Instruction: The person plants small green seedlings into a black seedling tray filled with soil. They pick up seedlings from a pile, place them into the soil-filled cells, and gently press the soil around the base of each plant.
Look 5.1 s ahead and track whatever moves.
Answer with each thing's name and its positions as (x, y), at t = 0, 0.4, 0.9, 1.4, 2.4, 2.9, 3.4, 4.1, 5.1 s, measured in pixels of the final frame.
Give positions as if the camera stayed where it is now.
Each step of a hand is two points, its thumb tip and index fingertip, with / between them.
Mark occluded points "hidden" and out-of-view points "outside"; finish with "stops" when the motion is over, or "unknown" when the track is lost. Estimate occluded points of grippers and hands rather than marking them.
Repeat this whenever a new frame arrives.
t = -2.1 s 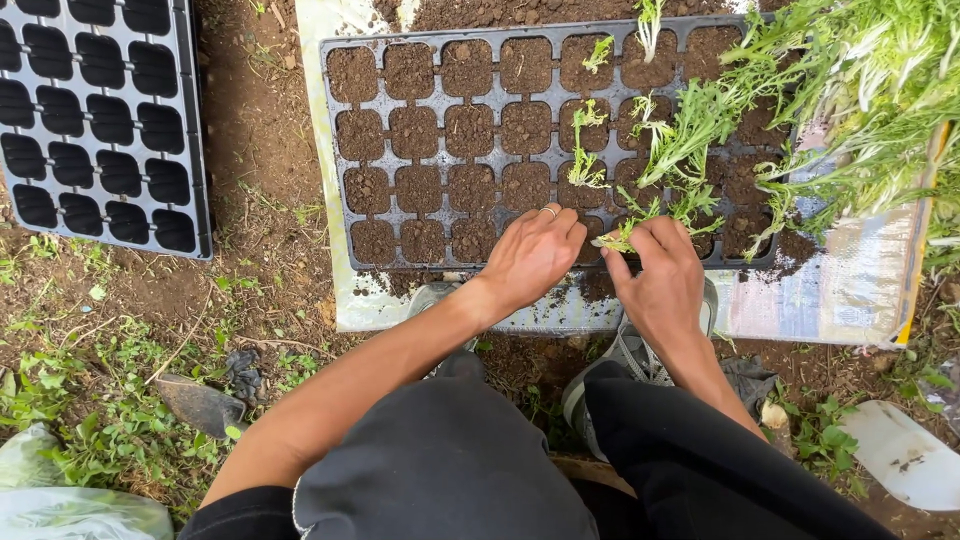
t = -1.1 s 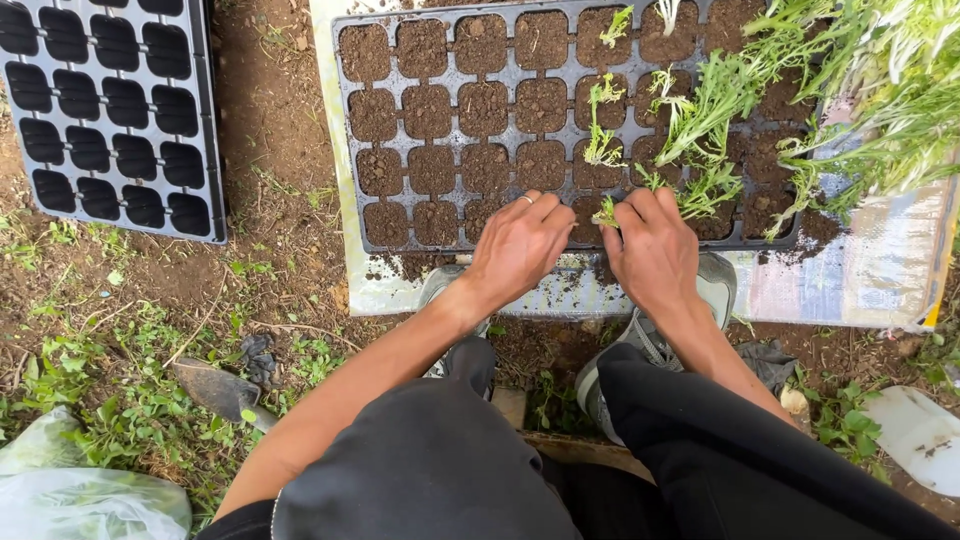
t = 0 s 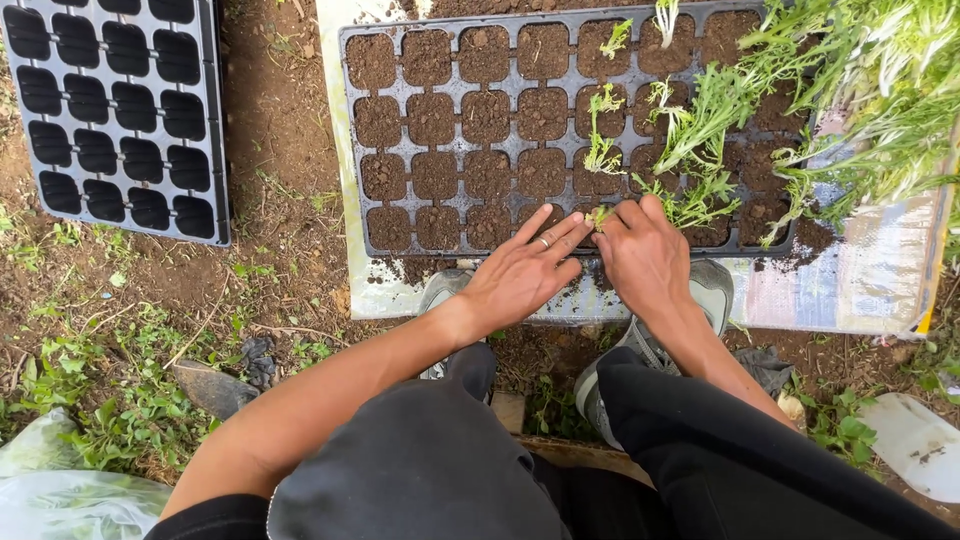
left hand: (557, 271)/(562, 272) (557, 279)/(561, 275) (552, 285)/(557, 285) (566, 290)/(569, 291) (553, 273)/(554, 275) (554, 275)/(556, 276) (496, 307)/(500, 306) (469, 295)/(472, 294) (514, 18)/(517, 49)
right hand: (601, 234)/(611, 233) (596, 234)/(607, 238) (600, 238)/(607, 221) (645, 274)/(648, 255) (606, 281)/(609, 240) (630, 284)/(625, 255) (895, 188)/(948, 194) outside (930, 188)/(948, 179)

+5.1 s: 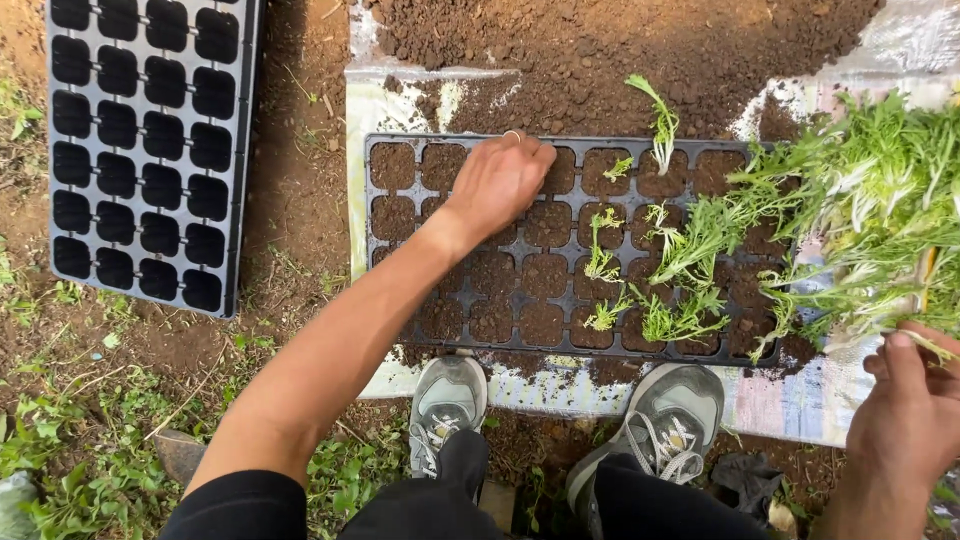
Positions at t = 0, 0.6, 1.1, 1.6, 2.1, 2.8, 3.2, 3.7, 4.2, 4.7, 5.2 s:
thin short-leaved seedling: (922, 342) (822, 292) (753, 266) (731, 262) (612, 187) (564, 167) (556, 168) stops
left hand: (525, 160)/(526, 183) (547, 159)/(527, 204) (533, 161)/(518, 204) (521, 156)/(529, 177) (525, 162)/(536, 174) (513, 164)/(529, 173) (507, 207)/(522, 203) (507, 220)/(537, 214) (496, 198)/(513, 197) (502, 200)/(520, 199) (500, 205)/(512, 205)
right hand: (896, 336)/(911, 331) (783, 282)/(797, 270) (721, 259)/(726, 248) (698, 253)/(700, 244) (595, 191)/(586, 172) (560, 171)/(551, 161) (550, 182)/(549, 163) (563, 184)/(555, 157) (549, 208)/(557, 189) (551, 205)/(562, 174) (553, 203)/(557, 173)

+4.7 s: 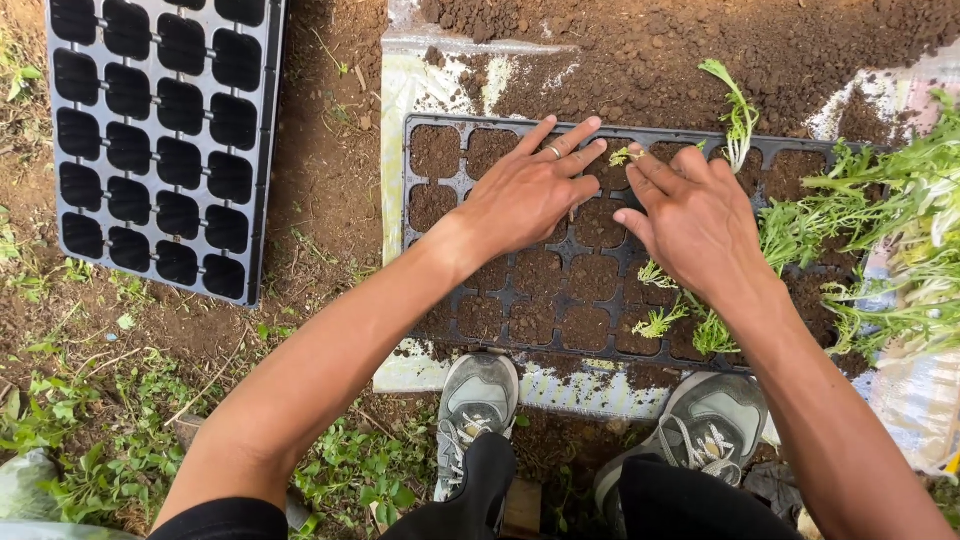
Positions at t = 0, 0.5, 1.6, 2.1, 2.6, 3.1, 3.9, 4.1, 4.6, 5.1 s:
left hand: (567, 202)/(586, 202) (566, 209)/(578, 209) (441, 398)/(443, 397) unknown
right hand: (622, 211)/(634, 176) (625, 209)/(628, 174) outside outside outside outside outside outside outside/(959, 476) outside

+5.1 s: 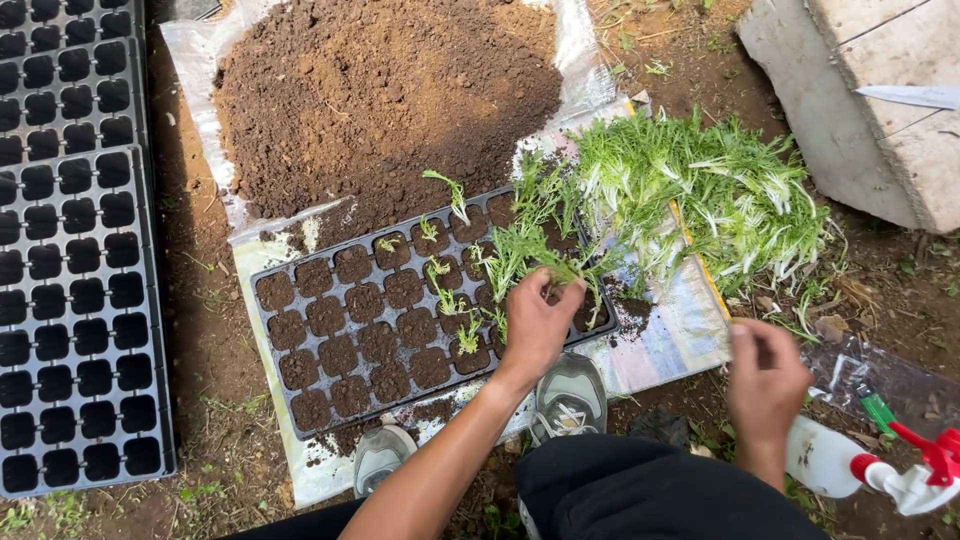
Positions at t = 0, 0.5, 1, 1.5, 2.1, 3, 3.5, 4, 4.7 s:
frilly dark green seedling: (567, 267) (574, 270) (568, 241) (568, 246) (528, 250) (462, 254) (395, 256) (395, 269) (398, 282)
left hand: (584, 283)/(572, 303) (583, 297)/(571, 311) (424, 328)/(468, 320) (343, 289)/(349, 303) (375, 299)/(388, 294) (376, 288)/(390, 291) (374, 287)/(385, 297) (362, 297)/(369, 302) (376, 348)/(386, 340)
right hand: (733, 328)/(729, 326) (613, 296)/(614, 266) (569, 278)/(575, 265) (565, 267)/(575, 255) (519, 274)/(527, 261) (449, 275)/(458, 272) (395, 274)/(396, 263) (406, 283)/(394, 279) (407, 286)/(397, 286)

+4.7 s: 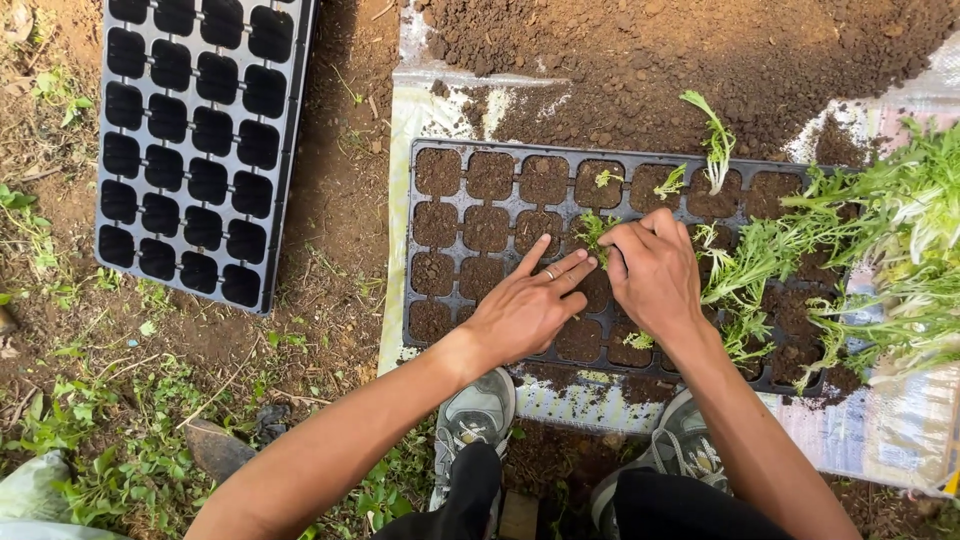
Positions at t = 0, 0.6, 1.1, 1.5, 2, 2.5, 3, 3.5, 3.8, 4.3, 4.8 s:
small thin wooden stick: hidden (560, 303) (557, 297) (559, 313) (555, 320) (561, 320) (569, 328) (487, 372) (469, 420) (520, 383) (575, 343)
left hand: (556, 315)/(571, 309) (543, 299)/(560, 294) (541, 292)/(562, 290) (537, 304)/(555, 306) (534, 311)/(555, 309) (540, 314)/(563, 309) (557, 327)/(564, 319) (475, 385)/(481, 377) (475, 426)/(478, 418) (492, 415)/(491, 412) (564, 360)/(587, 340)
right hand: (615, 249)/(606, 246) (626, 249)/(609, 247) (623, 257)/(606, 259) (621, 274)/(607, 262) (607, 282)/(607, 260) (608, 279)/(601, 259) (617, 294)/(609, 271) outside (898, 232)/(959, 236) outside outside

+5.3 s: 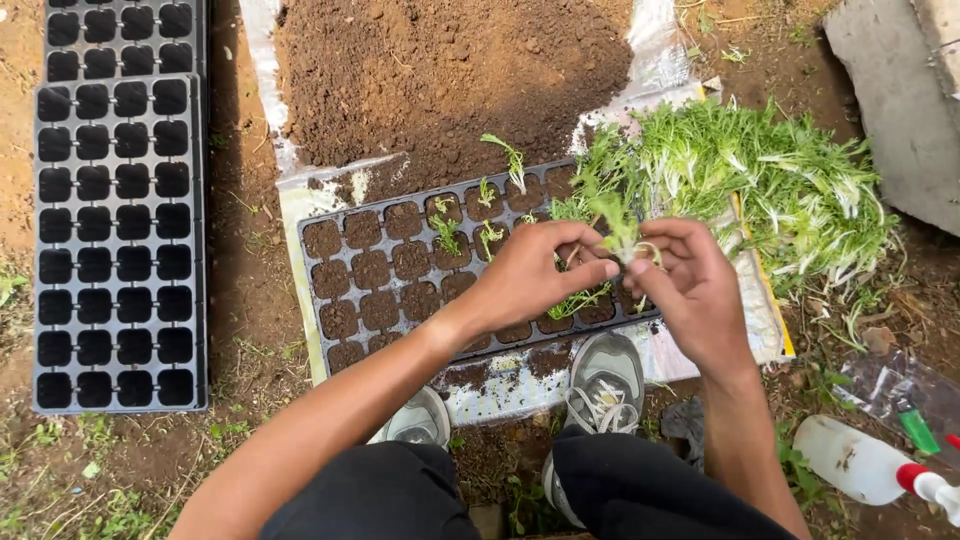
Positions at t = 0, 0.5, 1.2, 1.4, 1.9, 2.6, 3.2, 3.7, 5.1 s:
bushy light green seedling: (617, 225) (591, 239) (612, 261) (613, 250) (590, 238) (569, 248) (561, 256) (574, 264) (521, 269)
left hand: (605, 266)/(604, 257) (626, 273)/(596, 282) (619, 287)/(604, 298) (622, 279)/(615, 290) (613, 271)/(596, 282) (566, 291)/(575, 276) (552, 288)/(561, 284) (507, 291)/(523, 284) (428, 296)/(440, 300)
right hand: (642, 263)/(647, 224) (616, 284)/(625, 258) (636, 293)/(631, 288) (642, 303)/(640, 298) (844, 292)/(868, 284) (589, 274)/(587, 264) (567, 300)/(575, 274) (571, 291)/(578, 270) (502, 289)/(502, 277)

